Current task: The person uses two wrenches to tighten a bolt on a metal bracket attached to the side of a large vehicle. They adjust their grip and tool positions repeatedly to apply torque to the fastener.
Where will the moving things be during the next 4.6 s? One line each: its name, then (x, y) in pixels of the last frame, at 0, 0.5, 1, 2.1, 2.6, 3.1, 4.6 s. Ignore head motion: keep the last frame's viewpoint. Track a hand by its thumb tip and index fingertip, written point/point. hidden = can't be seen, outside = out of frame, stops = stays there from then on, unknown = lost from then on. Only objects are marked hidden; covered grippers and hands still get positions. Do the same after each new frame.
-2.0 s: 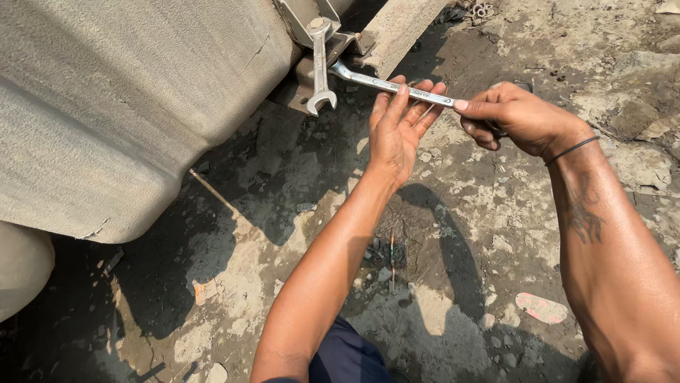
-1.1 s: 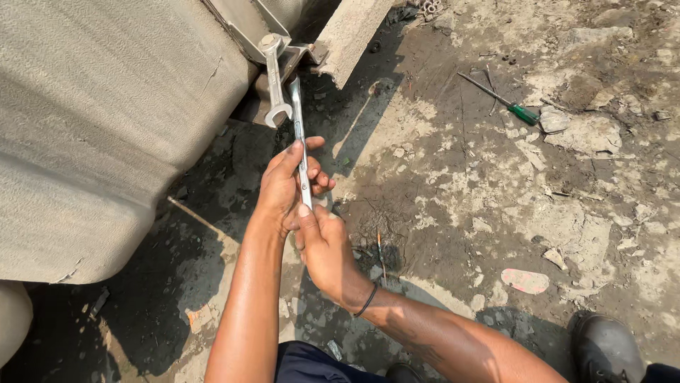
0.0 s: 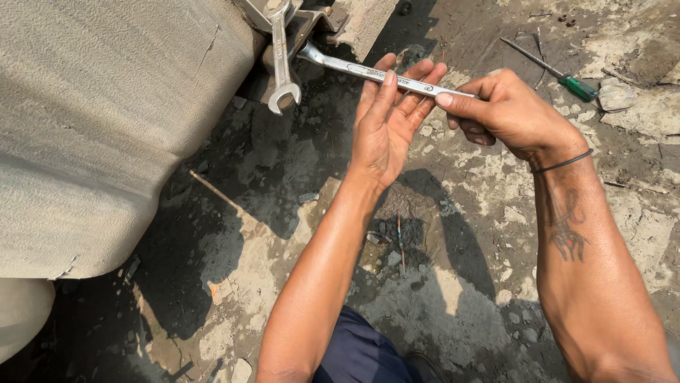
shiny silver offset ring wrench: (393, 80) (350, 124) (325, 141) (326, 132) (329, 135) (328, 137) (330, 142)
left hand: (386, 79)/(396, 59) (389, 98)/(386, 121) (322, 124)/(352, 131) (329, 110)/(351, 116) (329, 117)/(352, 122) (308, 113)/(344, 117) (324, 127)/(348, 135)
right hand: (445, 100)/(452, 126) (377, 155)/(387, 179) (335, 196)/(332, 219) (351, 201)/(337, 215) outside/(678, 69) (438, 173)/(410, 178) (368, 221)/(363, 226)

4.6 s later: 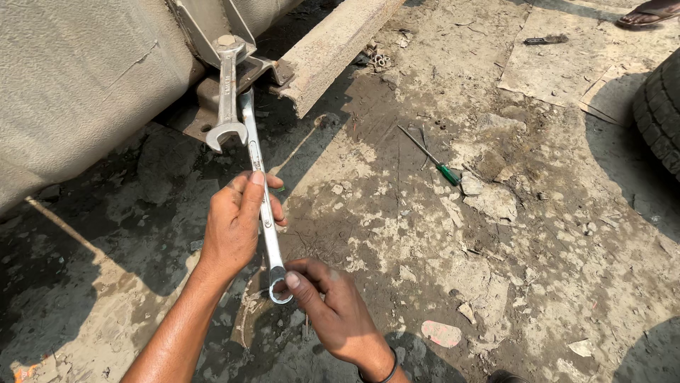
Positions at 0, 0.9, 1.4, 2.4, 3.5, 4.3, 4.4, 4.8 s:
shiny silver offset ring wrench: (262, 191) (268, 188) (270, 196) (297, 222) (294, 292) (169, 317) (174, 323) (169, 336)
dull grey ring wrench: hidden hidden hidden (446, 169) hidden (299, 193) (295, 185) (297, 160)
left hand: (259, 175)/(279, 188) (264, 178)/(283, 190) (267, 181)/(283, 200) (299, 212)/(305, 226) (297, 287)/(306, 314) (170, 302)/(186, 320) (175, 310)/(190, 326) (172, 322)/(186, 339)
right hand: (290, 275)/(282, 280) (290, 271)/(287, 274) (282, 266)/(268, 281) (438, 249)/(435, 252) unknown

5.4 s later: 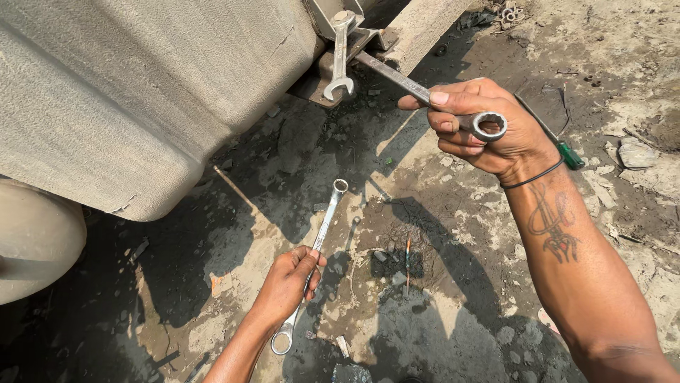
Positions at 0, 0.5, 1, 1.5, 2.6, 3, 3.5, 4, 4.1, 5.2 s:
shiny silver offset ring wrench: (312, 264) (324, 260) (330, 262) (347, 257) (336, 267) (334, 273) (368, 180) (406, 139) (407, 137) (402, 114)
dull grey ring wrench: (414, 89) (425, 80) (429, 81) (434, 90) (435, 77) (444, 76) (445, 69) (435, 74) stops
left hand: (315, 250)/(324, 269) (328, 249)/(335, 267) (332, 252)/(338, 269) (348, 249)/(354, 266) (339, 260)/(346, 277) (337, 263)/(345, 278) (368, 174)/(380, 180) (412, 136)/(412, 140) (416, 133)/(414, 141) (412, 106)/(416, 110)
right hand: (442, 90)/(412, 101) (452, 81)/(422, 95) (460, 83)/(428, 94) (459, 90)/(425, 101) (457, 68)/(409, 77) (462, 61)/(416, 67) (462, 53)/(412, 67) (451, 59)/(406, 69) (451, 58)/(408, 70) (454, 53)/(407, 72)

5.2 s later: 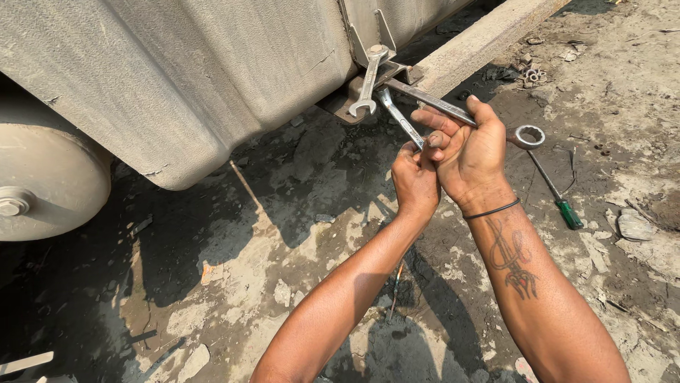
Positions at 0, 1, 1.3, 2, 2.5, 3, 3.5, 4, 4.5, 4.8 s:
shiny silver offset ring wrench: (420, 144) (417, 152) (412, 153) (410, 146) (402, 154) (410, 160) (439, 203) (414, 217) (376, 216) (377, 220)
dull grey ring wrench: (457, 113) (463, 99) (460, 98) (468, 92) (472, 89) (462, 91) (459, 86) (462, 93) (455, 101) (451, 106)
left hand: (431, 138)/(434, 143) (415, 140)/(424, 129) (408, 141)/(425, 137) (443, 171)/(429, 170) (445, 172)/(431, 174) (442, 165)/(434, 176) (454, 205)/(451, 221) (429, 222)/(418, 238) (386, 221)/(380, 238) (387, 224)/(376, 242)
right hand: (477, 98)/(432, 107) (460, 120)/(500, 116) (463, 115)/(503, 114) (492, 101)/(512, 107) (491, 91)/(517, 98) (469, 108)/(508, 103) (490, 97)/(482, 72) (478, 103)/(499, 89) unknown

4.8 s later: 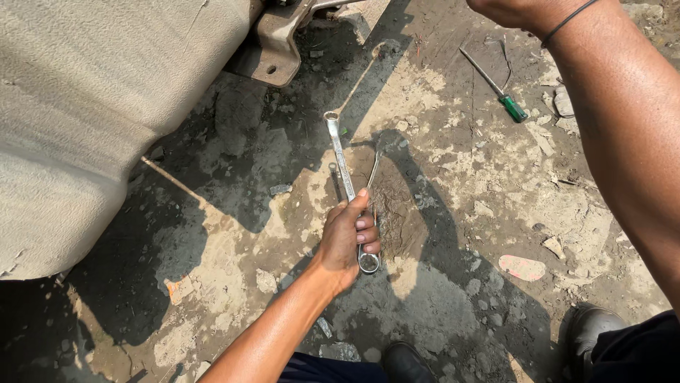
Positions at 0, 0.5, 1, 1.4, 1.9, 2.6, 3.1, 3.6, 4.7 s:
shiny silver offset ring wrench: (350, 189) (339, 196) (338, 194) (360, 172) (397, 196) (377, 106) (384, 83) (392, 64) (343, 97)
dull grey ring wrench: (394, 27) (390, 39) (436, 156) (521, 174) (522, 198) stops
left hand: (363, 190)/(356, 214) (357, 194)/(350, 212) (361, 198)/(349, 220) (377, 179)/(381, 198) (405, 230)/(393, 238) (405, 174)/(374, 186) (401, 199)/(367, 206) (385, 221)/(355, 227) (374, 183)/(367, 176)

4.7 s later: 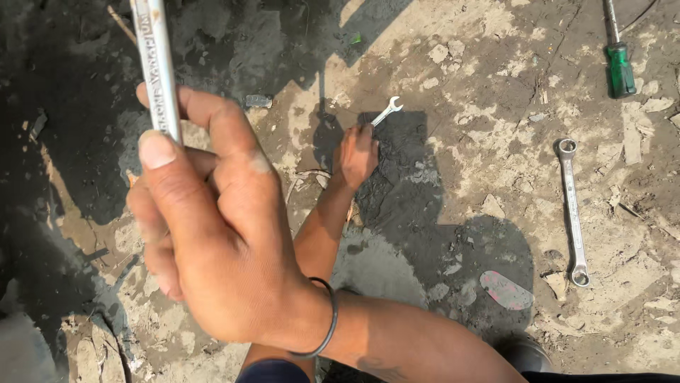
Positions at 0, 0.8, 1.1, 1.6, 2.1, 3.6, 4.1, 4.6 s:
shiny silver offset ring wrench: (161, 96) (193, 105) (108, 84) (199, 115) (260, 88) (142, 128) outside (268, 44)
silver double open-end wrench: (375, 121) (360, 158) (326, 207) (269, 291) (427, 314) stops
left hand: (372, 140)/(367, 128) (359, 171)/(346, 169) (254, 256)/(252, 243) (277, 282)/(275, 286) (377, 265)/(383, 245) (136, 64)/(184, 62) outside outside
right hand: (188, 170)/(178, 139) (184, 159)/(163, 150) (72, 115)/(78, 135) (200, 143)/(180, 140) (255, 103)/(244, 111) (104, 143)/(99, 153) (403, 42)/(381, 20) (328, 154)/(316, 168)

